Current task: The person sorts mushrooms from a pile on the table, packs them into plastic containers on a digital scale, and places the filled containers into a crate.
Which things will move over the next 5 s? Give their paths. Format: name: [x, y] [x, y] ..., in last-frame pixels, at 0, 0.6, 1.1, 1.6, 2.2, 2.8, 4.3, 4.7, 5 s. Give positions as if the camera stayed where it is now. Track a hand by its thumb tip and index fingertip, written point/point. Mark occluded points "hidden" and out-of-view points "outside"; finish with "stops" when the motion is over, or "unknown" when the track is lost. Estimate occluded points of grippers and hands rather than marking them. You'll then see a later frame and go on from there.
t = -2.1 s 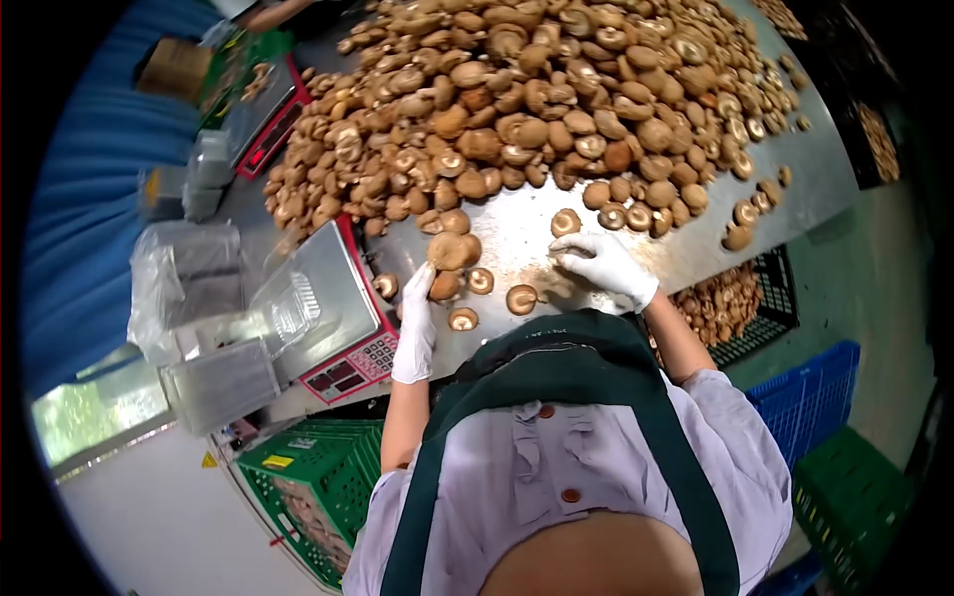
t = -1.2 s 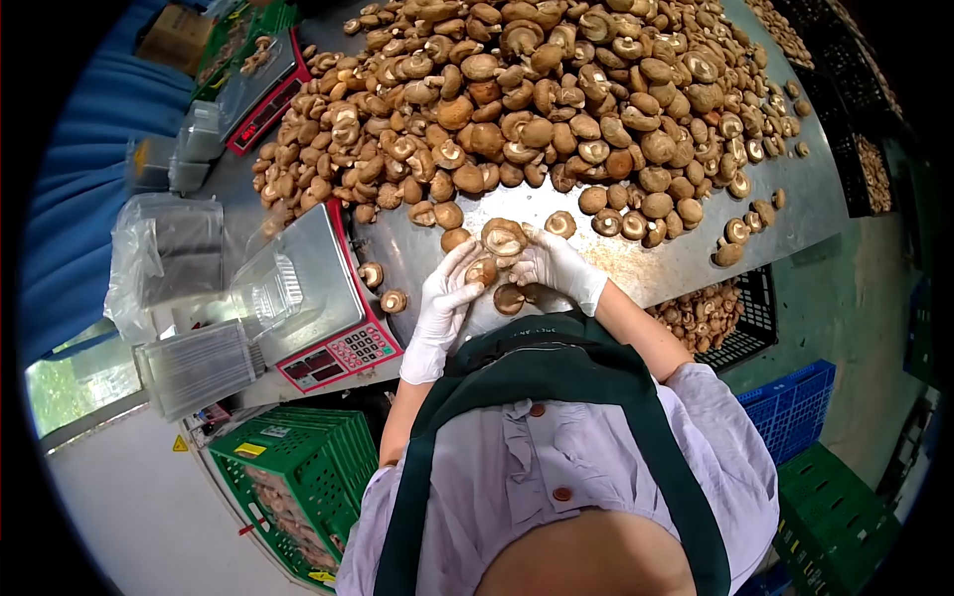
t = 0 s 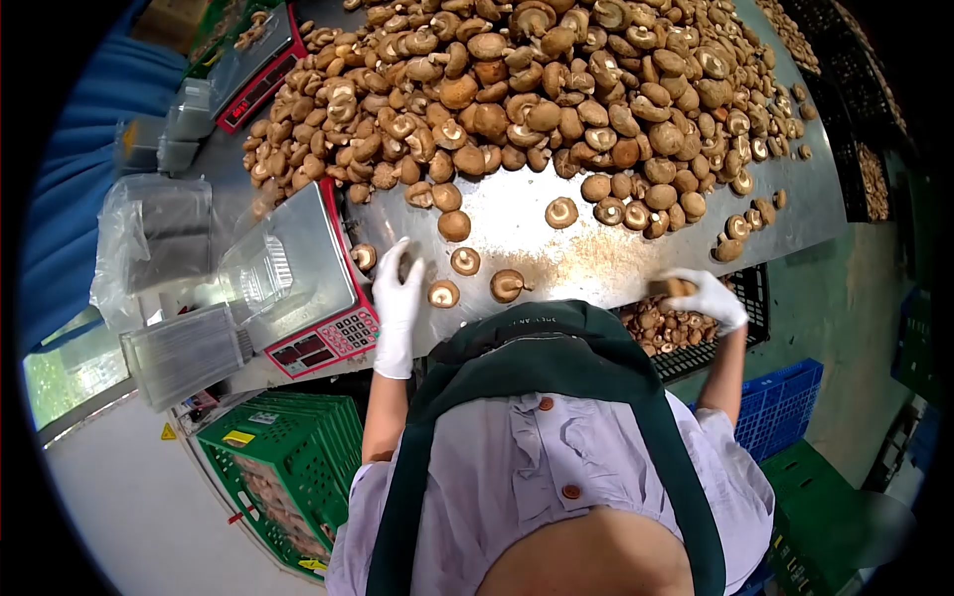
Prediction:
small brown mushroom: [465, 261] [435, 261] [412, 262] hidden hidden hidden hidden hidden hidden
mushroom with pale underside: [560, 213] [557, 214] [478, 258] [482, 254] [494, 246] [494, 246] hidden hidden hidden
left hand: [425, 263]/[411, 241] [476, 271]/[477, 249] [397, 259]/[409, 238] [438, 235]/[419, 202] [432, 241]/[412, 240] [366, 215]/[369, 207] [422, 207]/[415, 183] [443, 207]/[423, 159] [445, 199]/[437, 138]
right hand: [668, 306]/[662, 281] [565, 227]/[563, 210] [484, 201]/[479, 180] [485, 257]/[473, 236] [462, 206]/[451, 177] [469, 172]/[463, 151] [555, 193]/[535, 197] [532, 202]/[516, 204] [534, 193]/[514, 198]

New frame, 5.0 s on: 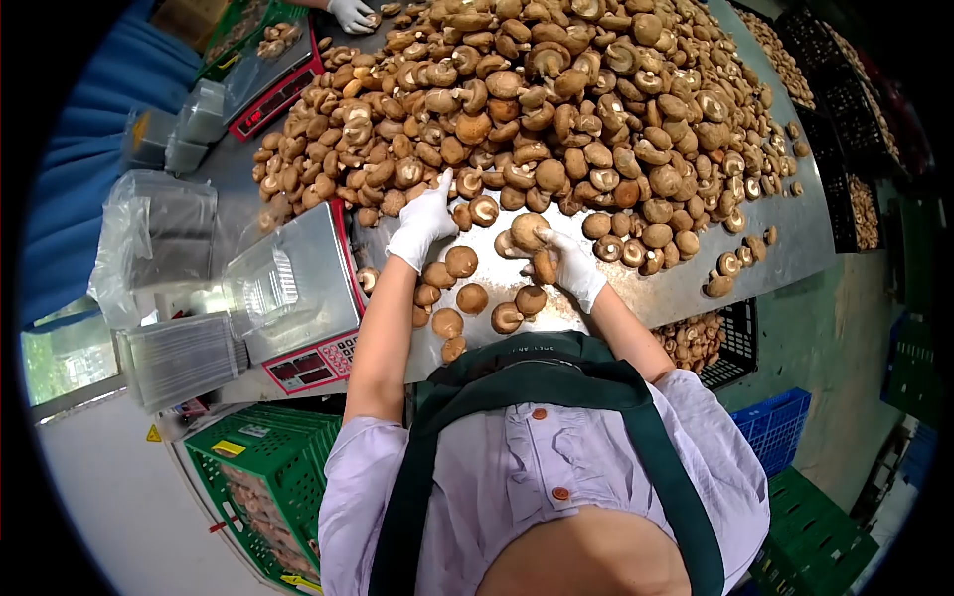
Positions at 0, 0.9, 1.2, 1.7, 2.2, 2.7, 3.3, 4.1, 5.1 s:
handful of brown mushrooms: [537, 246] [521, 231] [524, 224] [700, 325] hidden hidden hidden hidden hidden
left hand: [453, 229]/[448, 169] [468, 220]/[462, 196] [468, 214]/[460, 195] [679, 348]/[689, 311] [581, 331]/[597, 299] [478, 285]/[478, 259] [475, 247]/[477, 230] [462, 253]/[467, 229] [461, 224]/[455, 195]
right hand: [539, 228]/[520, 233] [522, 211]/[507, 210] [529, 205]/[513, 207] [725, 330]/[700, 307] [748, 320]/[741, 309] [516, 209]/[522, 171] [543, 288]/[538, 278] [529, 290]/[526, 269] [597, 244]/[585, 233]

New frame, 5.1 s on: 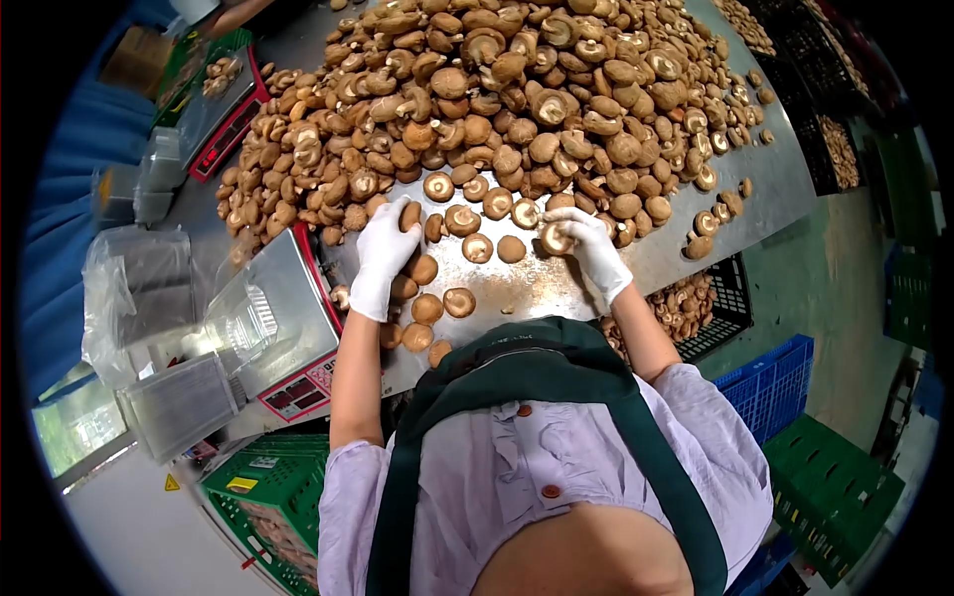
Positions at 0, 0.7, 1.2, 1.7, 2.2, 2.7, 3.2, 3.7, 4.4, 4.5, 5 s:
handful of brown mushrooms: [558, 235] [559, 244] [554, 251] [559, 250] [542, 262] [527, 303] [542, 306] [568, 285] hidden hidden hidden
left hand: [420, 228]/[411, 200] [528, 218]/[525, 203] [522, 231]/[522, 217] [480, 198]/[475, 169] [485, 204]/[481, 179] [487, 290]/[478, 271] [528, 318]/[518, 301] [566, 275]/[545, 257] [527, 295]/[531, 269] [469, 308]/[465, 279] [428, 337]/[414, 313]
right hand: [560, 225]/[547, 216] [562, 233]/[552, 234] [564, 239]/[550, 236] [584, 241]/[553, 236] [563, 241]/[549, 246] [526, 302]/[518, 295] [544, 306]/[539, 301] [585, 267]/[556, 264] [703, 287]/[700, 278] [652, 271]/[654, 254] [541, 260]/[545, 230]

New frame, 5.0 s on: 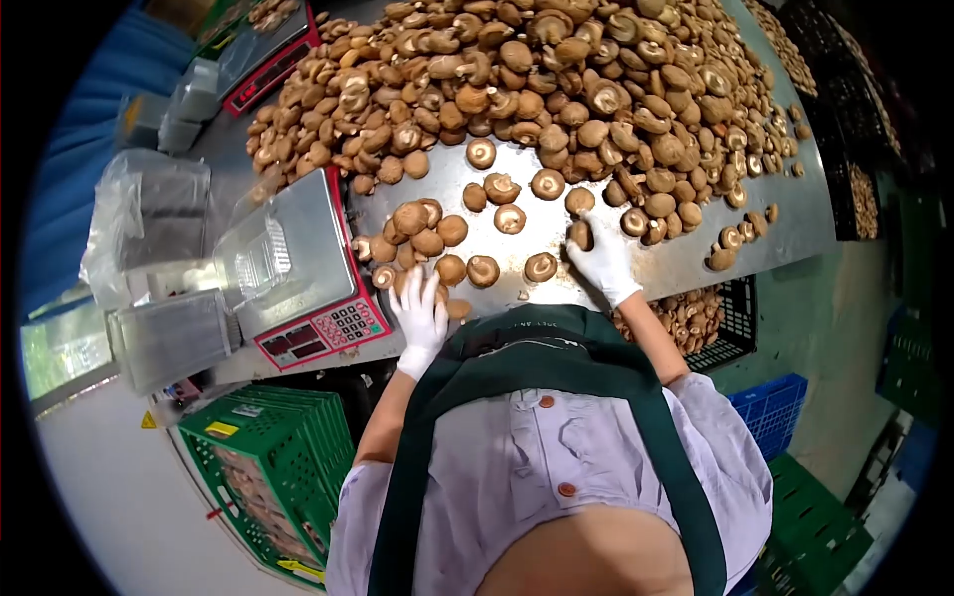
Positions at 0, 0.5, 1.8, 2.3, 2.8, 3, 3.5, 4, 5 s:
large bunch of brown mushrooms: hidden hidden [478, 251] [453, 245] [433, 230] [430, 229] [384, 224] [229, 268] [266, 288]
left hand: [446, 301]/[436, 273] [478, 234]/[475, 213] [456, 302]/[407, 255] [450, 286]/[403, 227] [449, 268]/[403, 202] [442, 267]/[408, 202] [393, 268]/[347, 202] [246, 299]/[205, 257] [206, 272]/[197, 262]
right hand: [573, 241]/[581, 212] [562, 251]/[564, 214] [529, 290]/[535, 220] [478, 276]/[476, 206] [451, 266]/[438, 195] [451, 268]/[433, 197] [396, 269]/[378, 192] [248, 294]/[209, 243] [425, 193]/[426, 161]

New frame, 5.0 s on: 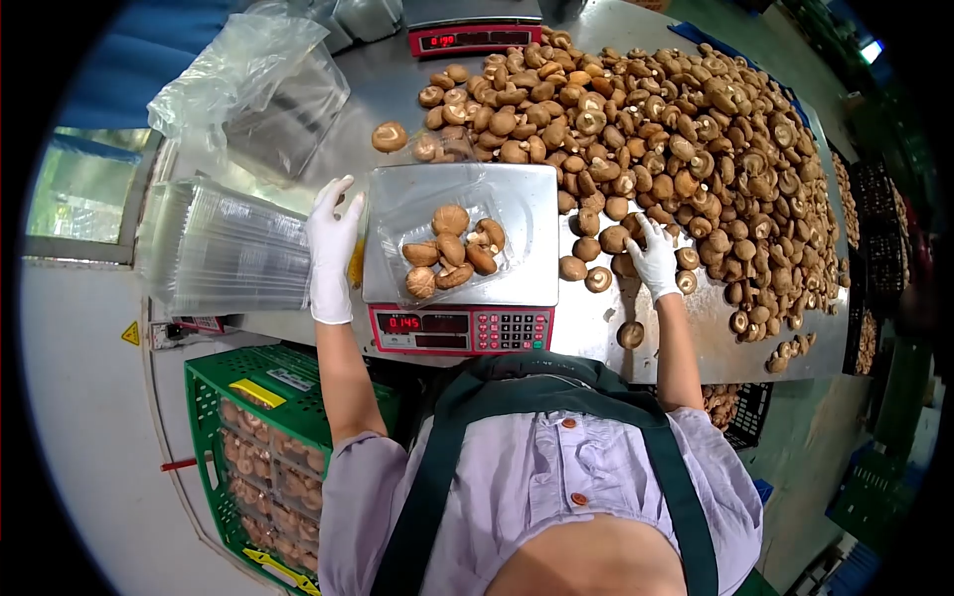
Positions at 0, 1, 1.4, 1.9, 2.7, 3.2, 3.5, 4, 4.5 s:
few brown mushrooms: [634, 228] [614, 219] [468, 222] [428, 224] stops
round brown mushroom: hidden hidden hidden hidden [600, 211] [465, 213] [468, 223] stops
left hand: [360, 198]/[349, 179] [432, 238]/[418, 201] [430, 230]/[429, 204] [403, 247]/[392, 219] [407, 252]/[421, 218] [398, 245]/[398, 212] [365, 227]/[362, 203] [361, 176]/[362, 165] [407, 287]/[395, 270]
right hand: [627, 241]/[638, 215] [632, 230]/[624, 191] [484, 236]/[477, 196] [659, 253]/[670, 231] [616, 214]/[611, 195] [453, 252]/[437, 230] [513, 214]/[508, 201] [545, 214]/[540, 200] [534, 251]/[536, 237]

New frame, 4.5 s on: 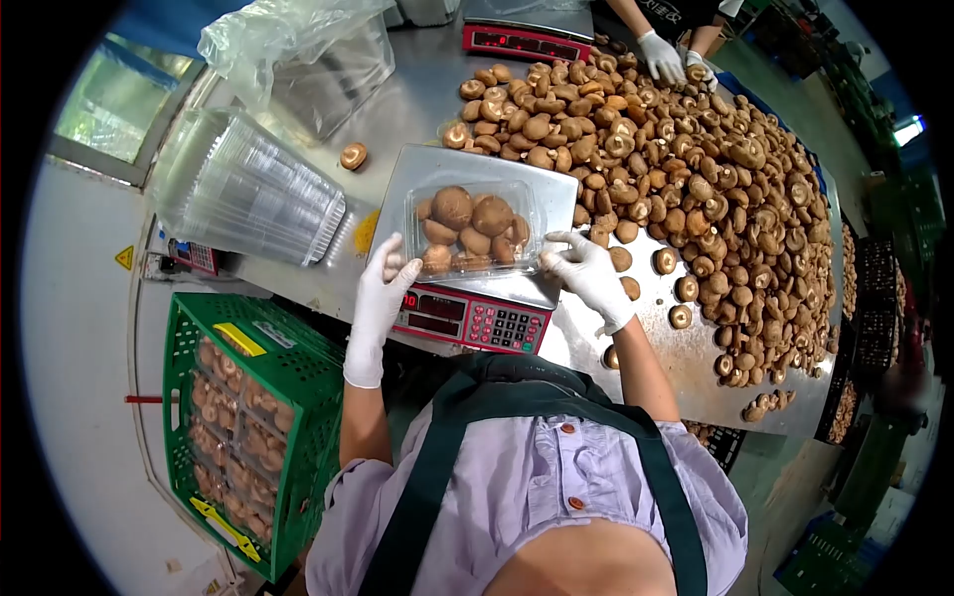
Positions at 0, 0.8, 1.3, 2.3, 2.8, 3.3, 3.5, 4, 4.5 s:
clear plastic clamshell container: [471, 232] [474, 316] [442, 345] [244, 447] [199, 377] [170, 394] hidden hidden hidden
large bunch of brown mushrooms: [470, 240] [474, 321] [435, 354] [244, 450] [202, 377] [171, 395] hidden hidden hidden
left hand: [415, 261]/[406, 243] [419, 306]/[408, 280] [385, 346]/[353, 324] [218, 475]/[217, 450] [175, 379]/[168, 381] [171, 236]/[151, 219] [219, 184]/[207, 156] [197, 168]/[198, 158] [191, 165]/[192, 155]
right hand: [545, 252]/[549, 241] [545, 291]/[547, 287] [502, 323]/[500, 314] [402, 427]/[395, 416] [458, 367]/[456, 366] [502, 358]/[503, 356] [515, 363]/[515, 357] [576, 381]/[574, 377] [617, 369]/[625, 363]

